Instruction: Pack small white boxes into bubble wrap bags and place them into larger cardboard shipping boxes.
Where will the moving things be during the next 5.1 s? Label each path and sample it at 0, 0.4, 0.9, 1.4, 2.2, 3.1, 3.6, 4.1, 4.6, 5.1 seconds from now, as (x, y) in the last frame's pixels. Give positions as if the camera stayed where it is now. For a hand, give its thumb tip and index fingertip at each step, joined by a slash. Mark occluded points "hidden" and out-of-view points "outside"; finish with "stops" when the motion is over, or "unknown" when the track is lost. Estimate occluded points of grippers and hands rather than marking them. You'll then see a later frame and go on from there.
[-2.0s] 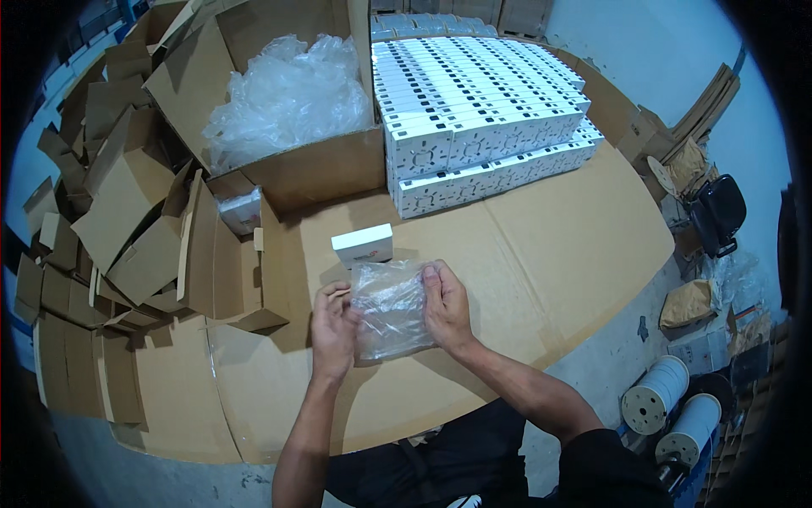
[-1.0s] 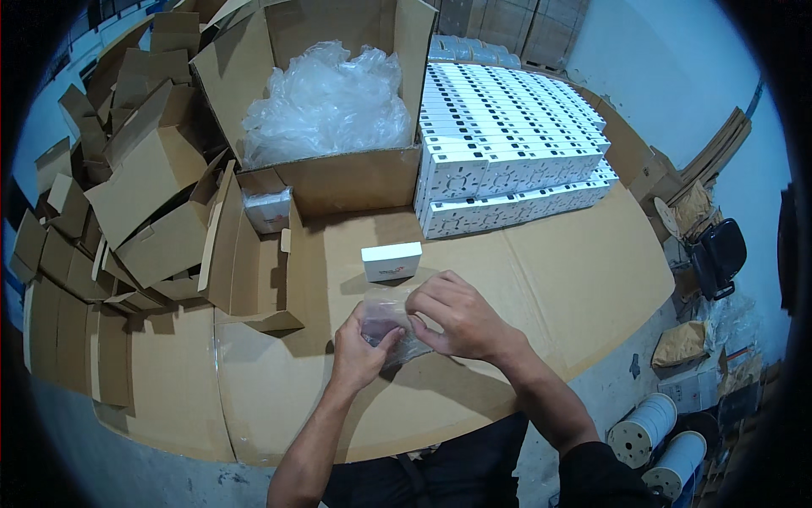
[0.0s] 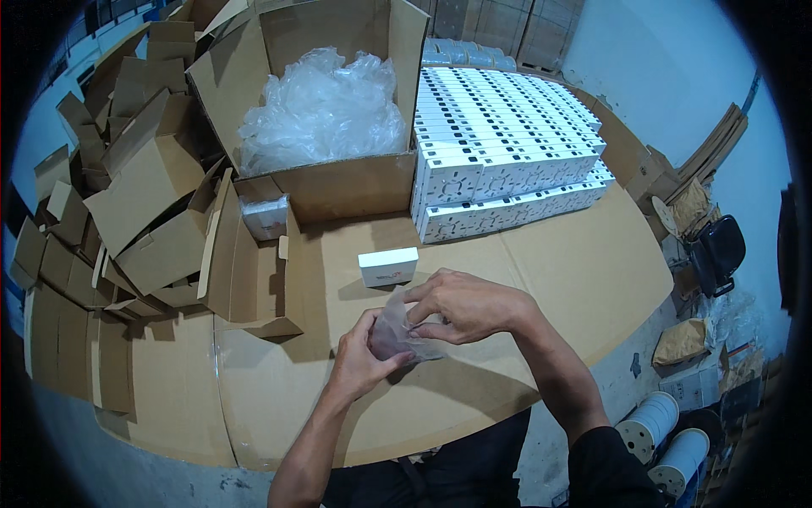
small white box with logo: (388, 267) (388, 267) (388, 267) (388, 267) (395, 235) (390, 275) (378, 287) (376, 293) (382, 295) (382, 301)
clear bubble wrap bag: (402, 331) (399, 329) (400, 334) (407, 320) (385, 312) (384, 309) (378, 309) (379, 301) (382, 292) (383, 301)
left hand: (410, 353)/(392, 317) (407, 354)/(394, 317) (407, 363)/(400, 328) (405, 358)/(399, 328) (381, 346)/(373, 312) (382, 343)/(371, 310) (363, 309)/(366, 300) (359, 295)/(361, 288) (348, 285)/(357, 276) (371, 295)/(371, 285)
right hand: (422, 330)/(411, 323) (423, 351)/(419, 327) (407, 340)/(387, 317) (438, 272)/(428, 257) (424, 251)/(435, 238) (418, 264)/(429, 253) (410, 270)/(415, 262) (409, 278)/(405, 268) (415, 268)/(403, 263) (404, 295)/(397, 286)

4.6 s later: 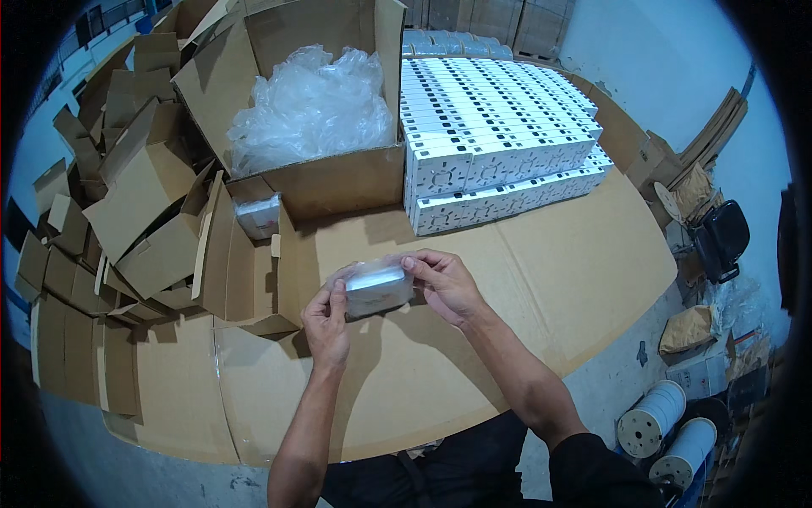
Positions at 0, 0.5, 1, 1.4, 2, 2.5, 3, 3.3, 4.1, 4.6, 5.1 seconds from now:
small white box with logo: (376, 290) (376, 296) (378, 298) (377, 297) (387, 292) (377, 294) (377, 243) (285, 190) (256, 221) stops
clear bubble wrap bag: (374, 287) (376, 296) (377, 296) (375, 295) (384, 293) (375, 296) (373, 246) (280, 192) (254, 221) stops
left hand: (340, 281)/(350, 272) (363, 290)/(364, 280) (344, 284)/(334, 296) (344, 284)/(334, 296) (381, 305)/(384, 290) (368, 298)/(355, 274) (377, 336)/(352, 299) (385, 353)/(357, 318) (388, 351)/(360, 313) (388, 349)/(360, 312) (363, 349)/(348, 312)
right hand: (406, 262)/(395, 257) (396, 289)/(389, 281) (395, 277)/(399, 270) (406, 300)/(396, 295) (406, 289)/(394, 276) (402, 294)/(390, 270) (404, 238)/(402, 227) (319, 193)/(313, 180) (280, 208)/(273, 197) (278, 226)/(270, 196) (572, 135)/(574, 113)

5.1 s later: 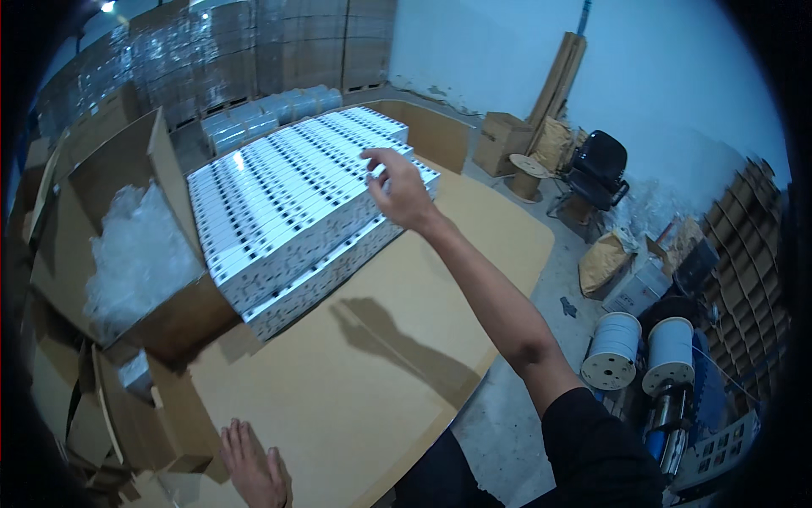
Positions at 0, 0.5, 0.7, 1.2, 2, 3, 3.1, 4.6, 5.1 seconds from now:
small white box with logo: hidden (411, 158) (410, 166) (440, 189) (232, 381) (240, 371) (240, 371) (235, 378) (235, 378)
clear bubble wrap bag: hidden hidden hidden hidden hidden hidden hidden (131, 210) (192, 346)
left hand: (274, 453)/(245, 428) (264, 446)/(243, 424) (262, 447)/(241, 425) (254, 432)/(243, 417) (222, 392)/(222, 380) (238, 392)/(223, 375) (238, 392)/(222, 375) (142, 206)/(134, 207) (182, 370)/(167, 348)
right hand: (370, 181)/(365, 158) (418, 171)/(406, 152) (415, 173)/(410, 153) (444, 193)/(443, 179) (259, 380)/(251, 372) (272, 372)/(263, 343) (273, 372)/(263, 342) (300, 397)/(292, 370) (304, 386)/(296, 370)

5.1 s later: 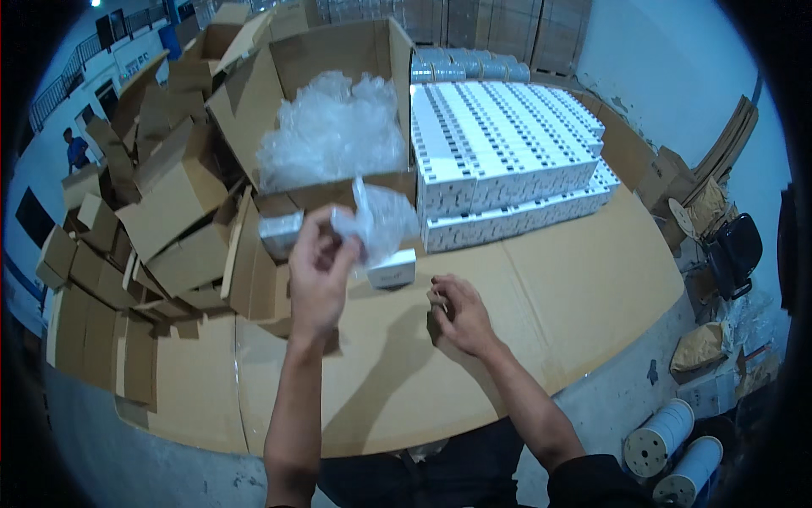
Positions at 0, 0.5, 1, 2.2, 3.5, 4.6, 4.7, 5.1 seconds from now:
clear bubble wrap bag: (377, 222) (401, 344) (400, 332) (381, 338) (401, 335) (395, 345) (395, 345) (392, 337)
left hand: (353, 239)/(347, 214) (388, 349)/(389, 329) (370, 326)/(371, 323) (338, 316)/(351, 318) (398, 351)/(393, 341) (397, 350)/(387, 328) (399, 350)/(387, 327) (404, 357)/(386, 326)
right hand: (437, 308)/(437, 291) (409, 337)/(402, 313) (419, 315)/(418, 313) (422, 320)/(424, 299) (429, 300)/(430, 286) (399, 343)/(393, 326) stops

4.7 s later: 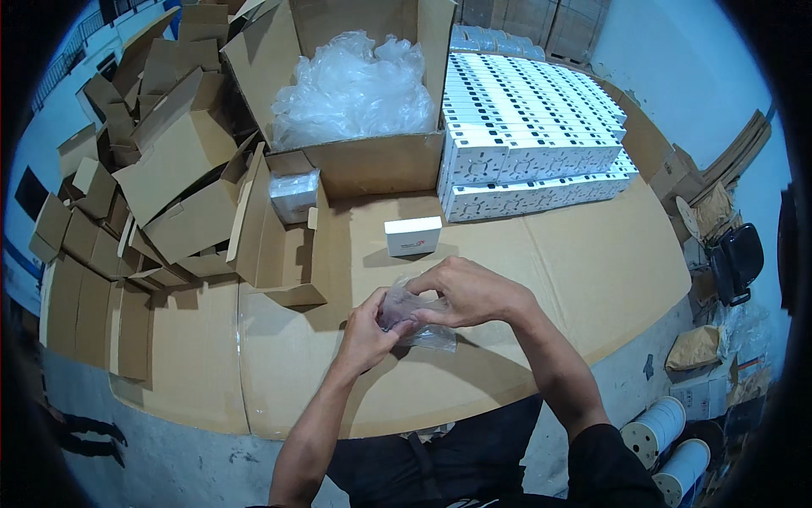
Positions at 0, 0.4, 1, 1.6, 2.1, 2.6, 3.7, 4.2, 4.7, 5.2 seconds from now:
small white box with logo: (412, 236) (412, 236) (412, 236) (420, 222) (418, 224) (413, 250) (403, 269) (409, 267) (410, 279) (414, 278)
clear bubble wrap bag: (414, 316) (411, 308) (411, 295) (406, 289) (401, 289) (401, 292) (403, 262) (407, 266) (408, 275) (411, 273)
left hand: (415, 323)/(403, 297) (421, 330)/(403, 296) (417, 321)/(395, 289) (411, 318)/(386, 285) (408, 314)/(385, 281) (408, 316)/(384, 283) (366, 251)/(379, 252) (387, 258)/(389, 246) (390, 263)/(387, 263) (388, 260)/(377, 268)
right hand: (421, 316)/(411, 298) (422, 310)/(411, 302) (439, 233)/(427, 225) (439, 239)/(439, 211) (449, 231)/(457, 225) (445, 240)/(452, 232) (430, 240)/(415, 239) (419, 263)/(413, 247) (428, 265)/(434, 268) (434, 277)/(425, 261)

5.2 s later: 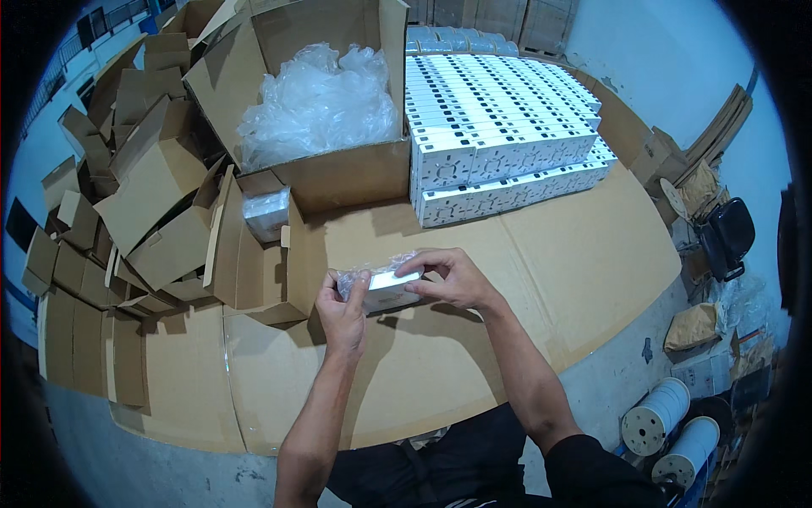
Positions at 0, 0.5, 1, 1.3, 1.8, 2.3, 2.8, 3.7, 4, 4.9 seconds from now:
small white box with logo: (390, 288) (388, 288) (389, 288) (390, 290) (354, 201) (275, 200) (267, 221) stops
clear bubble wrap bag: (384, 284) (384, 286) (385, 289) (386, 291) (348, 204) (269, 202) (266, 221) stops
left hand: (363, 272)/(354, 281) (368, 287)/(353, 285) (384, 293)/(377, 272) (387, 291)/(379, 273) (387, 363)/(361, 326) (385, 362)/(363, 326) (385, 360)/(364, 324) (383, 341)/(360, 301) (369, 294)/(358, 264) (371, 276)/(359, 255)
right hand: (409, 286)/(400, 271) (406, 288)/(396, 271) (408, 285)/(399, 271) (414, 284)/(402, 266) (390, 205)/(385, 192) (301, 198)/(297, 193) (290, 213)/(288, 205) (341, 213)/(338, 173) (525, 142)/(523, 118) (590, 138)/(590, 124)

